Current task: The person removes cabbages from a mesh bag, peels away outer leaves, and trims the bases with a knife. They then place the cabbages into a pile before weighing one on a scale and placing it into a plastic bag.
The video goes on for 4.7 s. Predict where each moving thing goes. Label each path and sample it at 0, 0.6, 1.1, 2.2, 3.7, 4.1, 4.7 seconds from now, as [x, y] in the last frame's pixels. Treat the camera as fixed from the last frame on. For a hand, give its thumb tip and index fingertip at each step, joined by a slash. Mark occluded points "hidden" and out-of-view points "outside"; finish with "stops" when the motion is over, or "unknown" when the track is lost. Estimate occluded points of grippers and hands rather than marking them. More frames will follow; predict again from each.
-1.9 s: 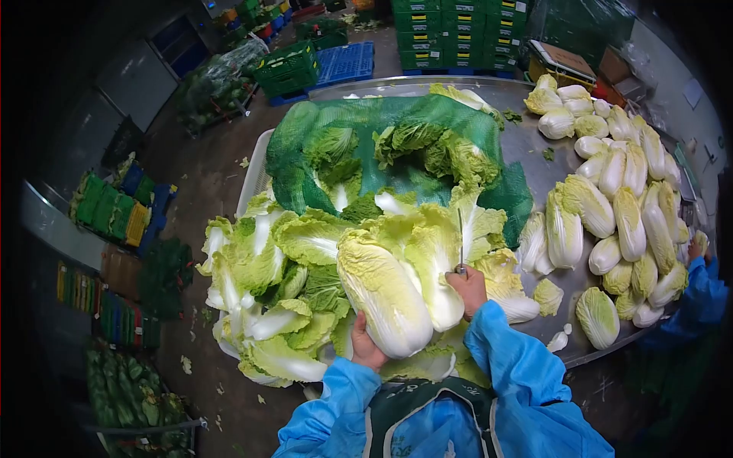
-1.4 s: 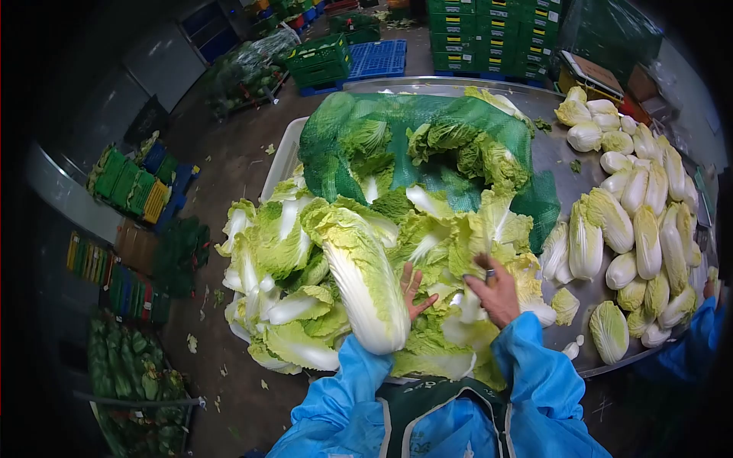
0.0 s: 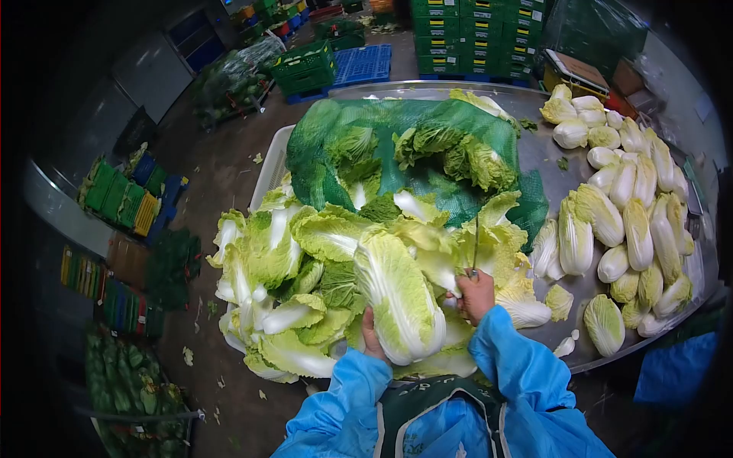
curved knife with wooden handle: [474, 258] [472, 281] [442, 277] [447, 268] [699, 295] [678, 279] [485, 149]
pale napa cabbage: [399, 298] [392, 266] [386, 265] [415, 287] [698, 264] [686, 285] hidden
green-tipped napa cabbage: [421, 142] [421, 142] [421, 142] [421, 142] hidden hidden [438, 135]
left hand: [369, 308]/[393, 288] [367, 282]/[393, 261] [381, 276]/[387, 264] [429, 299]/[406, 286] [570, 241]/[565, 232] [516, 241]/[509, 230] [425, 144]/[409, 138]
right hand: [456, 276]/[454, 275] [461, 273]/[447, 285] [424, 298]/[437, 271] [443, 283]/[448, 286] [696, 278]/[689, 284] [675, 270]/[674, 272] [475, 158]/[473, 159]

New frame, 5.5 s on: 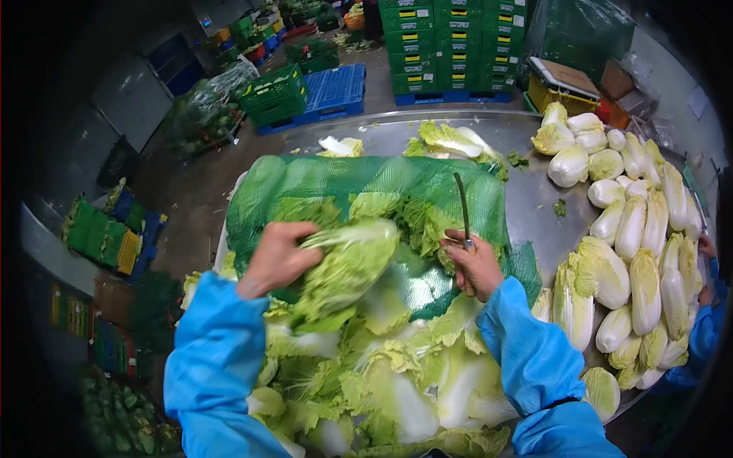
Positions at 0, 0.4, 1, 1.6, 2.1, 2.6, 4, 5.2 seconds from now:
curved knife with wooden handle: [466, 227] [405, 337] [419, 431] [395, 419] [397, 416] [399, 412] [467, 403] [457, 390]
green-tipped napa cabbage: [344, 273] [343, 424] [370, 439] [360, 424] [360, 416] [362, 433] outside [383, 444]
left hand: [318, 252]/[324, 242] [294, 407]/[298, 399] outside/[335, 432] [368, 448]/[336, 418] [362, 442]/[333, 411] outside/[334, 422] [355, 453]/[342, 438] [375, 437]/[363, 416]
right hand: [449, 249]/[449, 234] [397, 367]/[395, 357] [425, 449]/[435, 442] [410, 436]/[418, 430] [405, 424]/[412, 415] [406, 433]/[402, 423] [441, 428]/[441, 424] [434, 419]/[445, 400]

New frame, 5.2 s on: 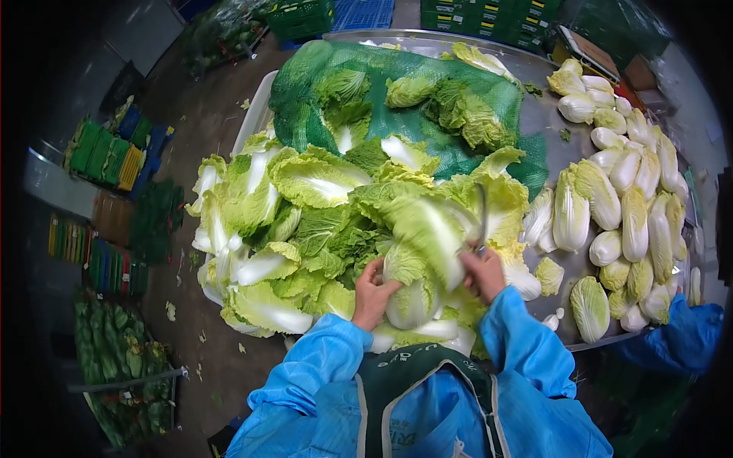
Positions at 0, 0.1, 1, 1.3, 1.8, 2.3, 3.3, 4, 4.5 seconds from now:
curved knife with wooden handle: [482, 229] [513, 232] [489, 220] [469, 231] [526, 220] [532, 209] hidden [675, 318] [671, 306]
green-tipped napa cabbage: [410, 284] [411, 277] [399, 253] [428, 245] [419, 261] [491, 256] [584, 207] [685, 289] [679, 282]
left hand: [399, 281]/[388, 259] [396, 272]/[390, 254] [358, 256]/[402, 240] [403, 253]/[418, 244] [403, 257]/[451, 272] [465, 268]/[466, 253] [572, 223]/[570, 220] [535, 260]/[531, 249] [500, 283]/[507, 259]
right hand: [462, 254]/[468, 246] [492, 240]/[500, 230] [464, 249]/[461, 243] [453, 257]/[452, 263] [506, 237]/[517, 228] [516, 226]/[514, 236] [581, 258]/[588, 239] [681, 305]/[673, 307] [666, 295]/[664, 297]

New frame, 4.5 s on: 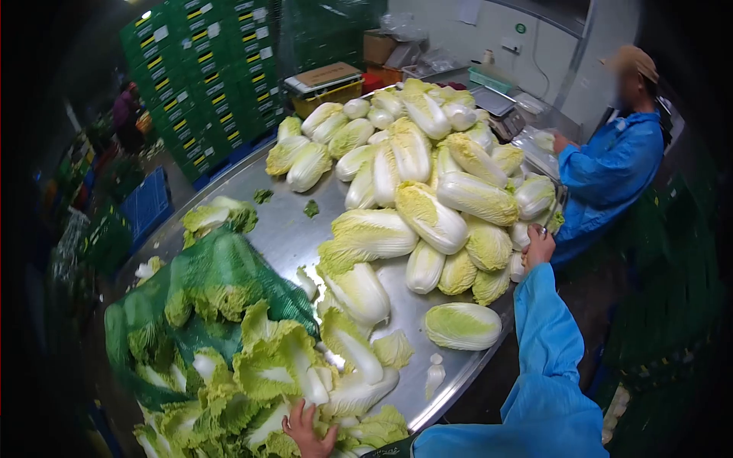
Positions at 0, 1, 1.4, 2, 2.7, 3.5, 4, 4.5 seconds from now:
curved knife with wooden handle: [546, 223] [231, 268] [240, 242] [239, 360] [270, 405] [255, 442] [252, 430] [232, 447]
large leafy napa cabbage: [229, 300] [229, 300] [233, 282] [205, 346] [243, 441] [261, 453] [259, 454] outside
left hand: [327, 423]/[311, 407] [183, 451]/[175, 439] [229, 305]/[213, 286] [205, 378]/[191, 338] outside/[211, 442] outside/[229, 454] outside/[227, 457] outside/[224, 457]
right hand: [530, 225]/[531, 226] [234, 289]/[237, 273] [234, 263]/[240, 245] [230, 378]/[233, 362] [277, 428]/[280, 419] [277, 445]/[276, 439] [269, 440]/[268, 432] outside/[244, 451]

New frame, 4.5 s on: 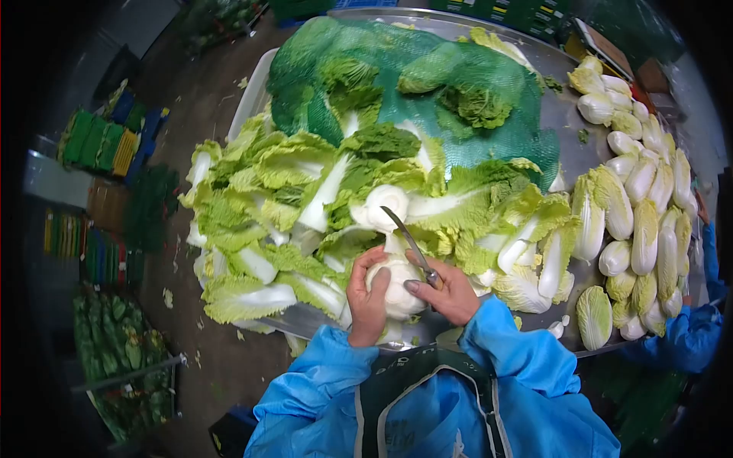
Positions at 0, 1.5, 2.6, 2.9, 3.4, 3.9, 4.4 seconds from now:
curved knife with wooden handle: [412, 247] [458, 229] [428, 193] [448, 179] [487, 168] [546, 231] [507, 217]
large leafy napa cabbage: [395, 286] [383, 264] [405, 285] [400, 284] [422, 279] [356, 243] [433, 258]
left hand: [398, 282]/[380, 251] [365, 308]/[339, 273] [379, 313]/[400, 282] [371, 311]/[402, 286] [381, 289]/[428, 286] [325, 258]/[372, 240] [425, 273]/[431, 248]
right hand: [411, 284]/[414, 261] [431, 277]/[445, 245] [425, 240]/[423, 210] [438, 231]/[433, 215] [462, 219]/[464, 212] [521, 263]/[527, 233] [484, 252]/[480, 243]

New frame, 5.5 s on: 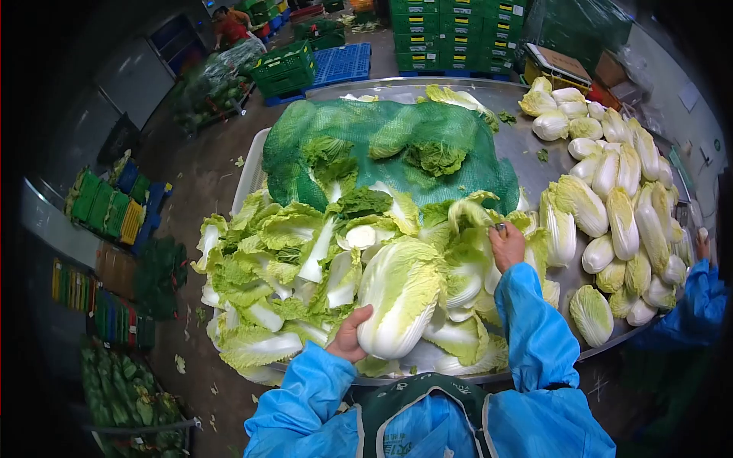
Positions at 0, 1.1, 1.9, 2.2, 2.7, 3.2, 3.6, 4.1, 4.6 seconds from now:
curved knife with wooden handle: [499, 227] [552, 290] [567, 230] [611, 223] [695, 234] [594, 175] [467, 146] [470, 128] [452, 247]
large leafy napa cabbage: [401, 298] [393, 235] [469, 249] [567, 256] [690, 230] hidden hidden hidden hidden
dark green napa cabbage: [436, 155] [436, 155] [436, 155] [436, 155] [436, 155] [436, 155] [436, 155] [444, 153] [387, 269]
left hand: [364, 303]/[391, 298] [360, 250]/[394, 235] [442, 241]/[469, 243] [538, 236]/[542, 242] [504, 263]/[499, 249] [453, 316]/[450, 291] [399, 243]/[392, 223] [450, 155]/[426, 133] [371, 305]/[362, 257]
right hand: [489, 229]/[492, 231] [513, 318]/[514, 308] [562, 251]/[557, 239] [601, 245]/[592, 246] [686, 232]/[695, 232] [588, 181]/[586, 179] [457, 157]/[463, 159] [457, 137]/[461, 146] [456, 269]/[448, 258]

